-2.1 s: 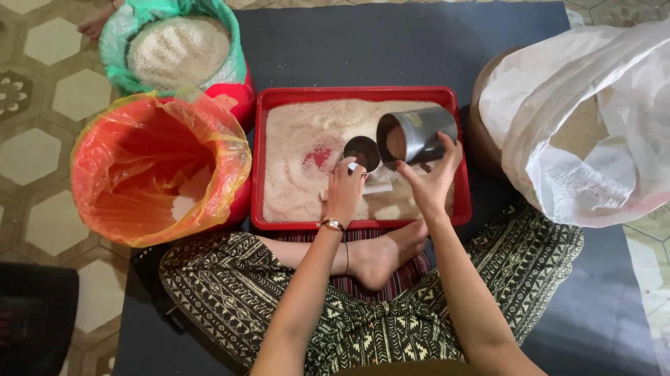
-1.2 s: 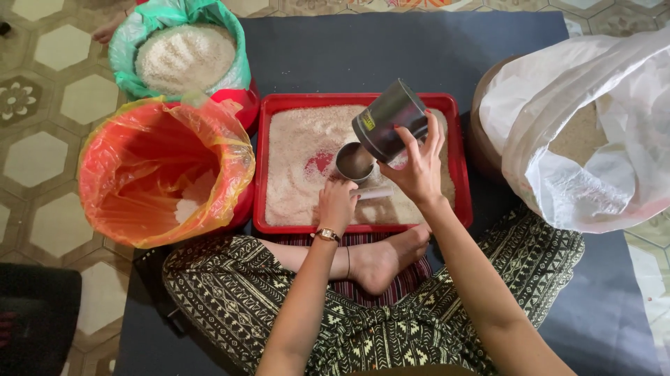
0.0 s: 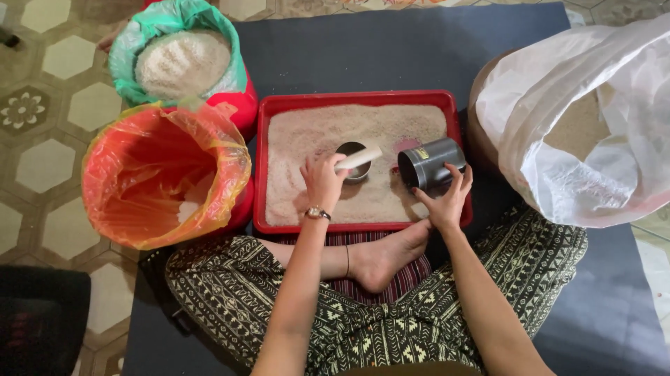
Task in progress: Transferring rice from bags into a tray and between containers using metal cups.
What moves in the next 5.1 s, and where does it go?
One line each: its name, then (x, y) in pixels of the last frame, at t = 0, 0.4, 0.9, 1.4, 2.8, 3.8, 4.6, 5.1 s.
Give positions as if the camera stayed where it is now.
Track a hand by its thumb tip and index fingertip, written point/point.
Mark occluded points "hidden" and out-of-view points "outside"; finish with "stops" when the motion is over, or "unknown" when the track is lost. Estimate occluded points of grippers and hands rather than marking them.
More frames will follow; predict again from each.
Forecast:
large dark metal cup with yellow label: (431, 164) (431, 163) (432, 163) (432, 163) (432, 163) (398, 147) (396, 123) (411, 128)
small shiny steel measuring cup: (353, 163) (353, 162) (352, 163) (317, 127) (243, 120) (348, 157) (357, 153) (353, 157)
white cylindrical leveling stick: (354, 161) (358, 192) stops
left hand: (349, 169)/(345, 158) (352, 186)/(346, 175) (355, 183)/(354, 179) (322, 156)/(321, 155) (220, 156)/(227, 144) (335, 165)/(337, 168) (360, 177)/(363, 162) (358, 188)/(354, 183)
right hand: (411, 189)/(446, 164) (412, 189)/(447, 164) (412, 189)/(446, 164) (413, 188)/(447, 164) (412, 187)/(447, 163) (384, 165)/(419, 141) (380, 162)/(407, 123) (396, 167)/(416, 131)

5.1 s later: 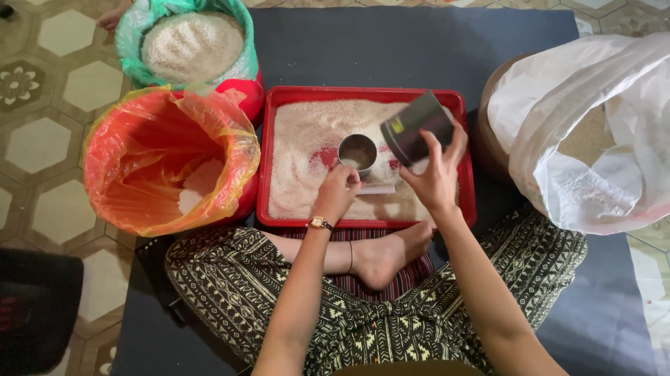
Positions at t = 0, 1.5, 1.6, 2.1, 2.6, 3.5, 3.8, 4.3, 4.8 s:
large dark metal cup with yellow label: (418, 128) (436, 165) (436, 166) (436, 166) (435, 166) (436, 166) (437, 166) (436, 165) (429, 168)
small shiny steel measuring cup: (357, 155) (356, 156) (356, 156) (355, 158) (310, 112) (152, 128) (327, 133) (390, 193) (345, 155)
white cylindrical leveling stick: (365, 189) (370, 171) (370, 188) (312, 160) stops
left hand: (360, 186)/(356, 182) (368, 177)/(363, 168) (364, 178)/(364, 170) (358, 176)/(361, 172) (308, 144)/(310, 141) (169, 175)/(177, 170) (306, 151)/(309, 145) (385, 199)/(382, 190) (350, 167)/(345, 163)
right hand: (401, 167)/(423, 132) (417, 193)/(449, 167) (416, 193)/(448, 167) (415, 192)/(449, 167) (416, 192)/(450, 167) (416, 191)/(450, 166) (416, 191)/(450, 167) (416, 191)/(449, 166) (411, 199)/(439, 168)

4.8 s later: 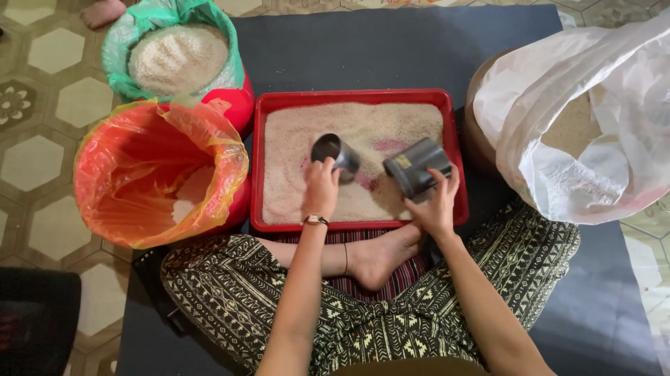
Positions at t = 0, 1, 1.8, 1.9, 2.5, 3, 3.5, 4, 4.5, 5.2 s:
large dark metal cup with yellow label: (418, 167) (411, 129) (410, 160) (425, 158) (409, 160) (423, 150) (395, 124) (410, 136) (426, 153) (426, 154)
small shiny steel measuring cup: (335, 158) (326, 140) (340, 163) (332, 159) (342, 160) (357, 152) (360, 165) stops
white cylindrical leveling stick: (301, 165) (301, 165) (301, 165) (301, 165) (301, 165) (301, 165) (301, 165) (302, 167) (309, 154) (357, 161)
left hand: (341, 169)/(335, 166) (333, 151)/(333, 157) (332, 168)/(332, 168) (329, 168)/(325, 168) (330, 169)/(336, 171) (360, 168)/(361, 165) (344, 169)/(335, 162) (315, 174)/(299, 176) (317, 163)/(308, 157) (340, 172)/(347, 157)
right hand: (402, 199)/(428, 167) (394, 161)/(412, 127) (392, 175)/(429, 158) (400, 177)/(437, 156) (404, 174)/(436, 162) (411, 166)/(451, 148) (382, 163)/(407, 128) (398, 169)/(418, 137) (407, 183)/(436, 156) (409, 185)/(439, 156)

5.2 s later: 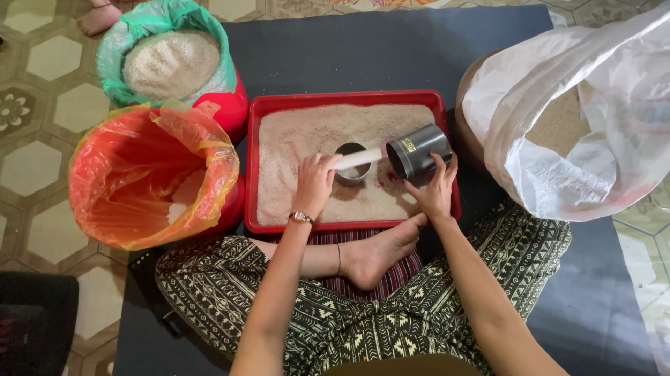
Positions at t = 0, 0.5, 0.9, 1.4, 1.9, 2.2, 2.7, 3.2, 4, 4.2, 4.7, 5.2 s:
large dark metal cup with yellow label: (419, 151) (420, 154) (419, 159) (420, 159) (420, 161) (419, 160) (417, 155) (371, 108) (297, 133) (329, 145) (422, 141) (402, 150)
small shiny steel measuring cup: (352, 165) (352, 164) (332, 163) (275, 124) (149, 142) (139, 143) (258, 124) (268, 140) (259, 138) (263, 141) (309, 158) (333, 154)
white cylindrical leveling stick: (351, 160) (361, 193) stops
left hand: (334, 170)/(341, 156) (355, 185)/(354, 176) (341, 176)/(339, 173) (276, 150)/(275, 149) (149, 181)/(164, 172) (152, 182)/(160, 168) (259, 150)/(259, 141) (272, 156)/(270, 158) (256, 154)/(252, 150) (262, 159)/(260, 157) (321, 172)/(317, 171) (330, 160)/(328, 161)
right hand: (403, 182)/(431, 153) (402, 184)/(434, 156) (403, 185)/(436, 160) (403, 186)/(436, 161) (403, 186)/(436, 162) (403, 186)/(436, 161) (399, 181)/(432, 152) (364, 142)/(369, 101) (330, 155)/(296, 160) (361, 160)/(328, 168) (403, 173)/(425, 135) (393, 163)/(427, 144)

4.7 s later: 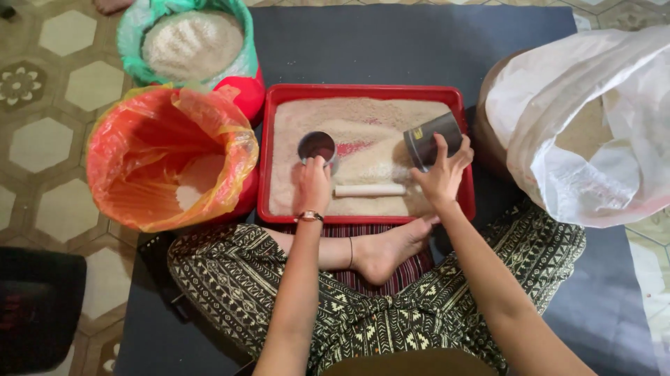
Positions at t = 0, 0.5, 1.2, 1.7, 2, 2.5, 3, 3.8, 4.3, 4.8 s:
large dark metal cup with yellow label: (433, 140) (413, 148) (412, 115) (407, 111) (417, 120) (440, 151) (438, 152) (433, 155) (434, 148) (428, 153)
small shiny steel measuring cup: (317, 151) (342, 149) (363, 153) (364, 155) (364, 155) (364, 155) (364, 155) (364, 155) (360, 147) (329, 155)
white cylindrical leveling stick: (368, 190) (368, 190) (368, 190) (371, 190) (372, 190) (374, 161) (379, 179) (366, 190) (357, 186) (357, 186)
left hand: (329, 166)/(325, 166) (339, 155)/(337, 156) (366, 176)/(360, 161) (367, 198)/(366, 190) (367, 197)/(366, 187) (368, 167)/(365, 156) (369, 179)/(369, 168) (361, 194)/(358, 191) (373, 165)/(349, 128) (350, 166)/(303, 135)
right hand: (412, 171)/(438, 134) (404, 161)/(439, 143) (394, 154)/(428, 114) (392, 151)/(417, 111) (396, 153)/(435, 117) (421, 170)/(458, 151) (418, 176)/(453, 150) (415, 180)/(455, 156) (415, 178)/(454, 151) (412, 182)/(450, 151)

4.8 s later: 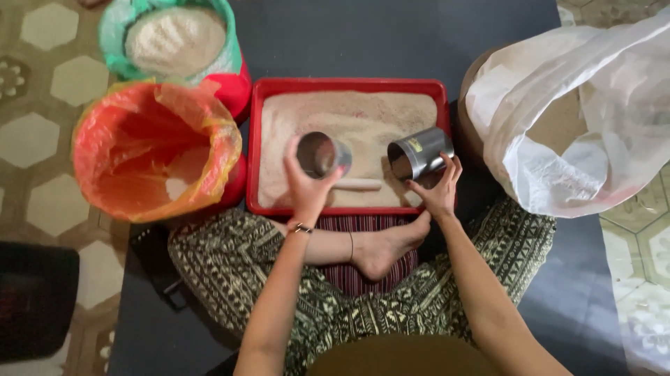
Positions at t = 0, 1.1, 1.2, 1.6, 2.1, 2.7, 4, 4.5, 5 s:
large dark metal cup with yellow label: (420, 155) (423, 163) (422, 163) (422, 162) (423, 162) (422, 159) (410, 135) (393, 110) (406, 127)
small shiny steel measuring cup: (322, 156) (141, 190) (141, 190) (130, 139) (345, 117) (352, 124) (342, 144) (359, 146) (357, 148)
left hand: (344, 167)/(297, 136) (158, 218)/(125, 167) (156, 217)/(125, 168) (158, 154)/(157, 105) (344, 137)/(383, 74) (355, 149)/(366, 122) (349, 157)/(351, 154) (359, 165)/(362, 155) (347, 192)/(347, 181)
right hand: (404, 183)/(441, 153) (407, 192)/(445, 163) (407, 192)/(444, 163) (405, 193)/(443, 163) (407, 192)/(445, 162) (405, 188)/(441, 158) (393, 160)/(426, 128) (381, 149)/(402, 109) (392, 158)/(411, 123)

